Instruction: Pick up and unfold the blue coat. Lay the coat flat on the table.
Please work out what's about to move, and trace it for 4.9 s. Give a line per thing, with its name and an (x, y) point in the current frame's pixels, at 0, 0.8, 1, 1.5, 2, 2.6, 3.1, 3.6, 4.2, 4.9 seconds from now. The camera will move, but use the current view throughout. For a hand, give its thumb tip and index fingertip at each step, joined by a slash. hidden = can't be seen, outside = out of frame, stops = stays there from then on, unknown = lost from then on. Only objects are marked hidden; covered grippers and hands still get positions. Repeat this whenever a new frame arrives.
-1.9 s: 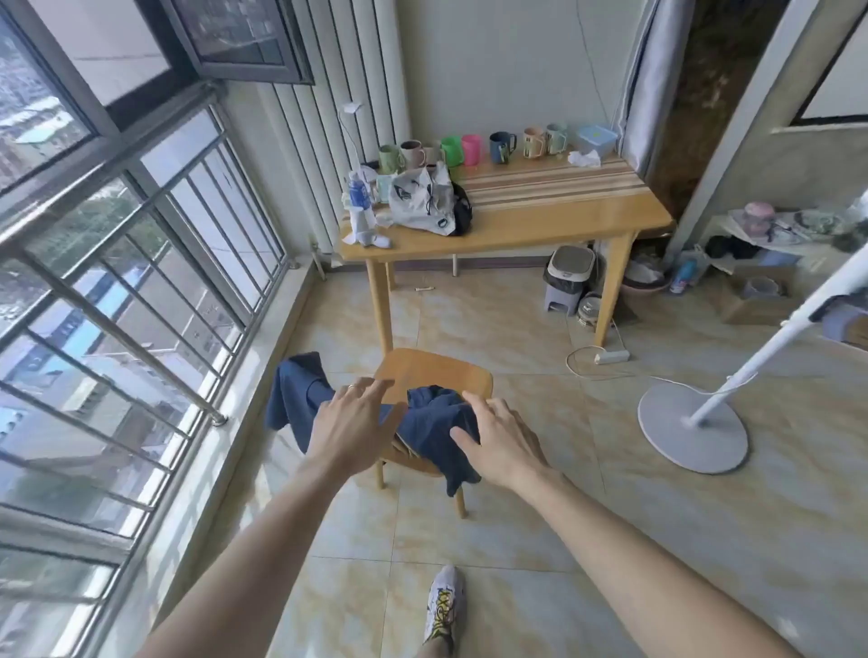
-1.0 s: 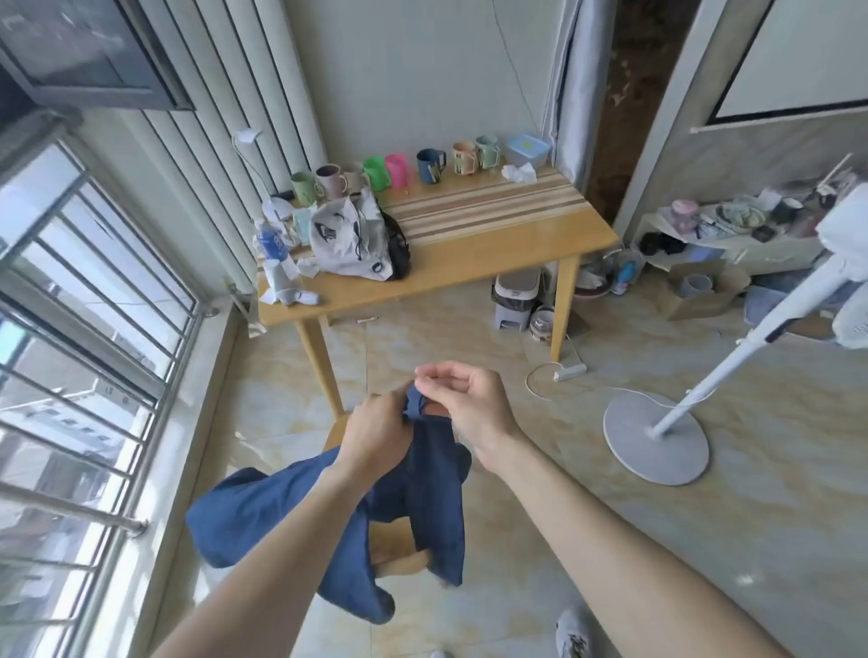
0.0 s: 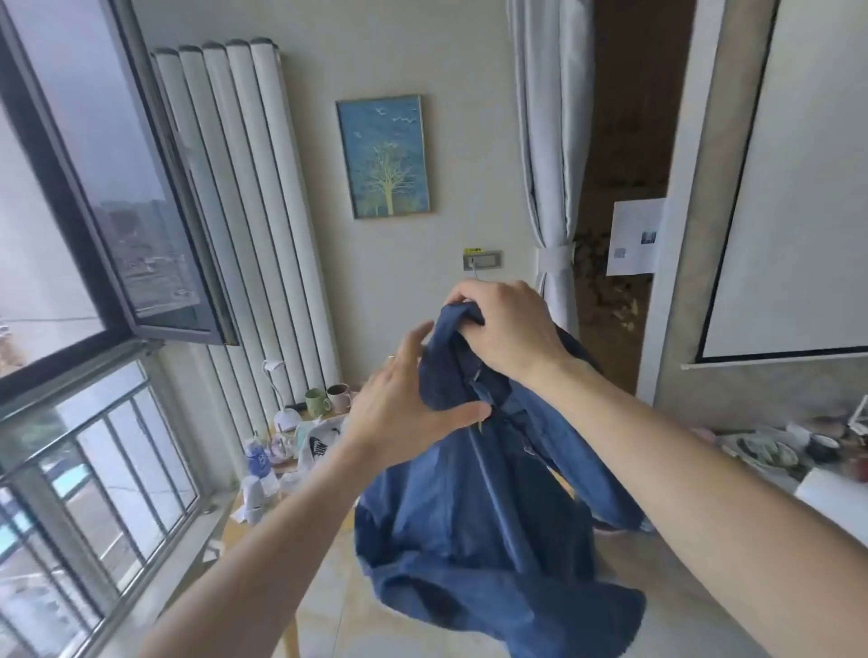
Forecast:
blue hooded coat: (488, 502) (462, 395) (482, 381) (485, 345) (449, 387) (456, 421) (471, 447) (473, 450) (471, 443) (475, 441)
left hand: (478, 400)/(440, 343) (474, 345)/(455, 339) (446, 363)/(430, 356) (380, 338)/(384, 339) (380, 381)/(380, 383) (407, 413)/(404, 410) (417, 469)/(425, 462) (423, 492)/(420, 476) (433, 446)/(425, 440) (486, 418)/(481, 409)
right hand: (464, 314)/(448, 306) (601, 297)/(591, 296) (591, 251)/(579, 252) (517, 200)/(519, 203) (479, 299)/(473, 294) (476, 392)/(474, 388) (534, 455)/(535, 446) (550, 469)/(552, 457) (528, 433)/(538, 424) (543, 423)/(562, 415)

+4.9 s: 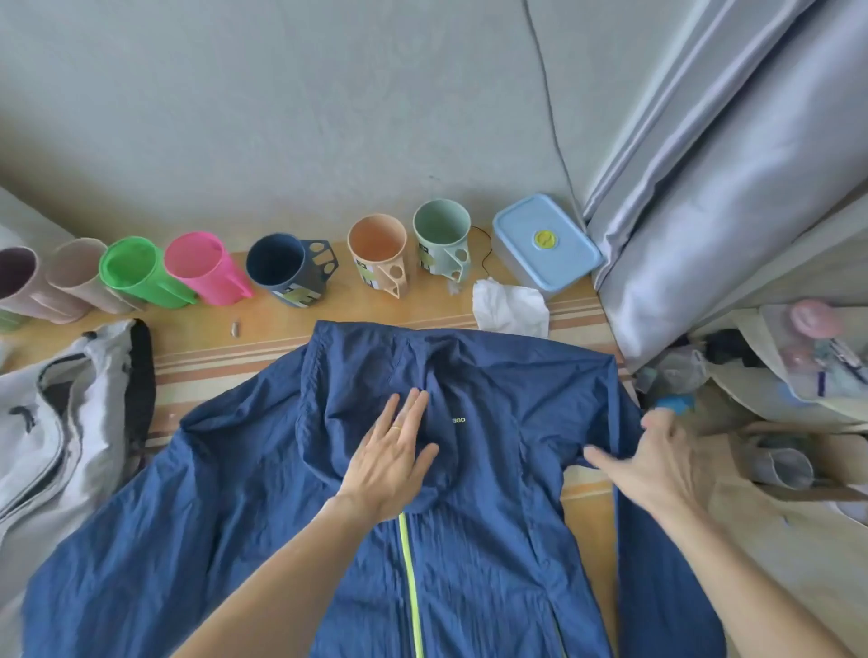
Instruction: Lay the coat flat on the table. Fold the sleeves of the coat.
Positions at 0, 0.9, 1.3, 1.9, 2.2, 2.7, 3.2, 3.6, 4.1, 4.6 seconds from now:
blue hooded coat: (393, 522) (426, 549) (403, 531) (378, 514) (348, 529) (318, 574) (287, 598) (396, 532) (407, 514) (402, 510)
left hand: (433, 439)/(425, 389) (686, 572)/(658, 556) (312, 414)/(297, 416) (345, 446)/(342, 402) (200, 496)/(183, 461) (14, 630)/outside (71, 502)/(126, 474) (248, 514)/(257, 535) (264, 479)/(275, 429) (363, 464)/(352, 413)
right hand: (586, 453)/(645, 434) (665, 462)/(670, 477) (532, 399)/(540, 391) (408, 446)/(421, 393) (343, 478)/(368, 441) (93, 638)/(93, 648) (191, 643)/(186, 620) (539, 405)/(544, 382) (569, 399)/(562, 378) (424, 453)/(432, 403)

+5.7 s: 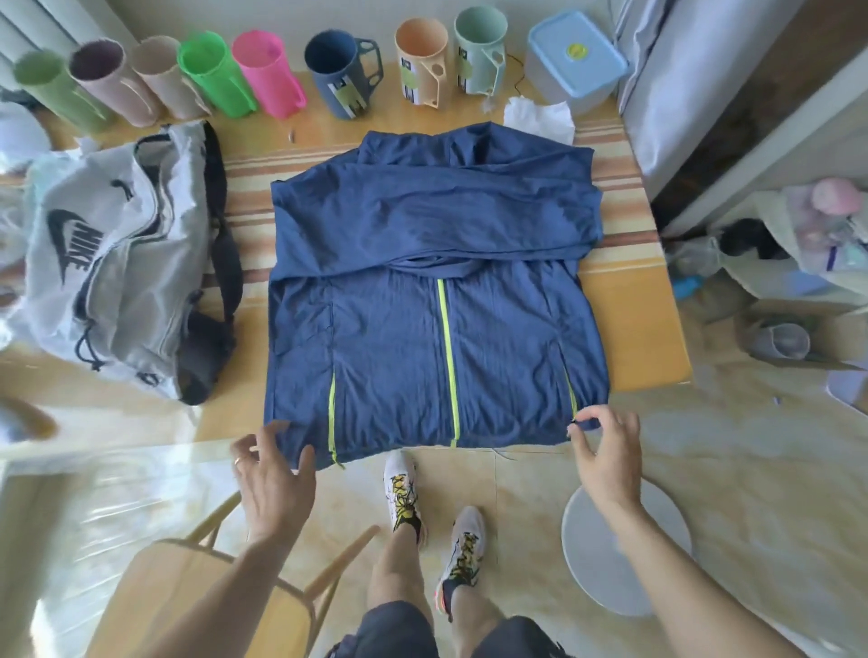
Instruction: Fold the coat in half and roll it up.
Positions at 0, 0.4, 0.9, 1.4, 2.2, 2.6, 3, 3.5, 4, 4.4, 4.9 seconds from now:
blue hooded coat: (437, 292) (439, 300) (443, 343) (425, 239) (423, 235) (428, 225) (511, 153) (546, 205) (546, 212) (508, 248) (487, 212)
left hand: (310, 455)/(289, 429) (307, 472)/(302, 456) (257, 461)/(269, 446) (253, 215)/(258, 207) (353, 221)/(346, 185) (300, 242)/(285, 242) (505, 137)/(522, 91) (517, 175)/(521, 140) (502, 234)/(464, 236) (476, 265)/(473, 278) (437, 200)/(419, 237)
right hand: (573, 433)/(578, 419) (563, 465)/(554, 455) (626, 431)/(625, 420) (600, 169)/(604, 159) (402, 231)/(419, 196) (402, 243)/(407, 237) (541, 119)/(516, 121) (539, 193)/(548, 169) (533, 287)/(545, 237) (564, 306)/(537, 280) (523, 168)/(530, 155)

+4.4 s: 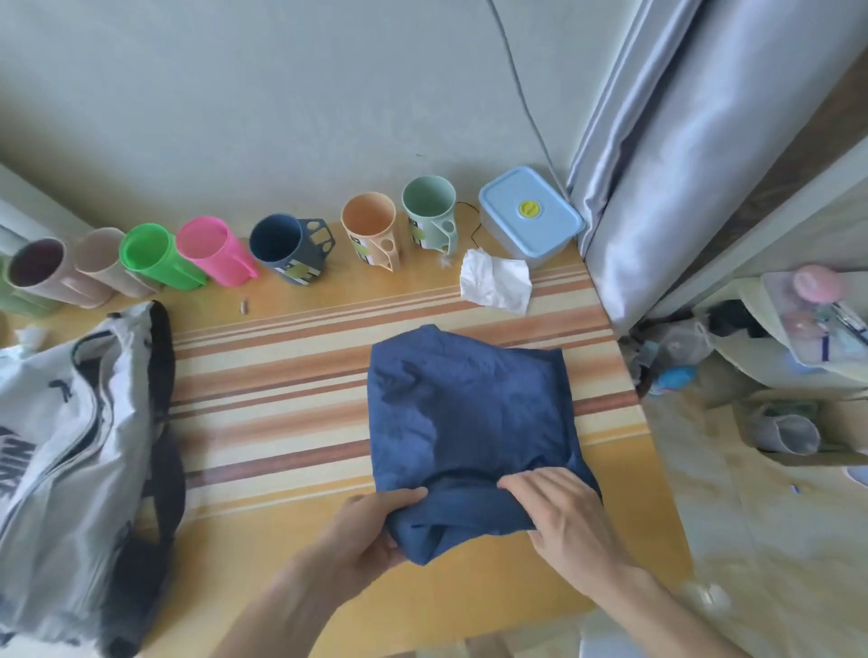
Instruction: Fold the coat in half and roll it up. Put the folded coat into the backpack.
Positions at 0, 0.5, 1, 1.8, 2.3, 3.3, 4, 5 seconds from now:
blue hooded coat: (472, 441) (443, 402) (464, 387) (529, 383) (335, 388) (10, 447) hidden hidden
light gray Nike backpack: (75, 468) (75, 468) (75, 468) (75, 468) (75, 468) (47, 487) (77, 467) (63, 477)
left hand: (430, 503)/(431, 500) (389, 401)/(373, 441) (426, 387)/(399, 381) (503, 396)/(479, 363) (326, 405)/(296, 360) outside outside outside
right hand: (538, 519)/(505, 492) (479, 360)/(486, 343) (445, 396)/(438, 374) (532, 390)/(529, 357) (339, 392)/(380, 306) outside/(35, 379) outside outside

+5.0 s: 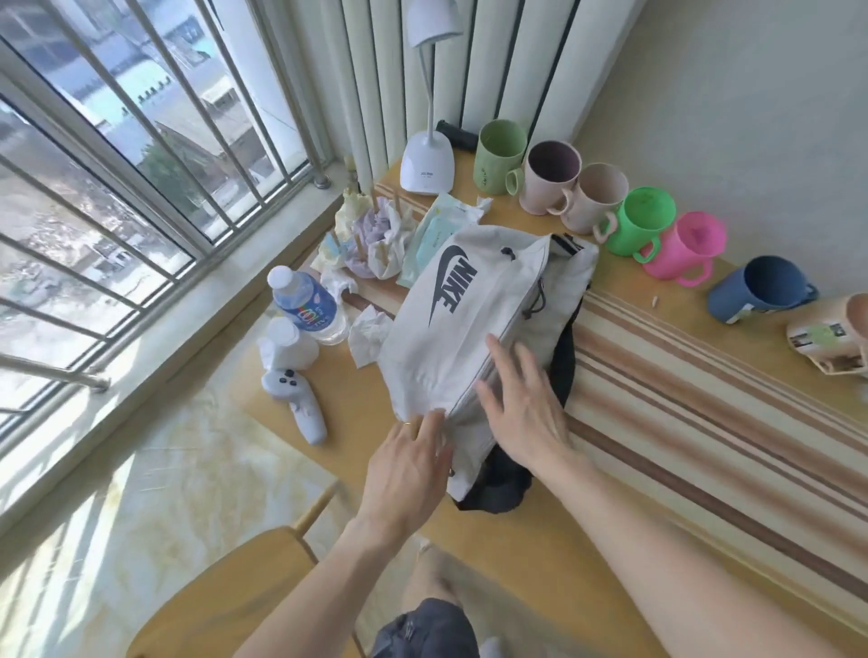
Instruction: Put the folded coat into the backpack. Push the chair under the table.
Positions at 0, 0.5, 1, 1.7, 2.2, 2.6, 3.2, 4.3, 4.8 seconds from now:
wooden chair: (231, 604) (231, 604) outside outside outside outside outside outside outside
left hand: (448, 439)/(443, 419) outside outside outside outside outside outside (434, 642)/(423, 552) (457, 625)/(443, 597)
right hand: (480, 385)/(495, 338) outside outside outside outside outside outside outside outside

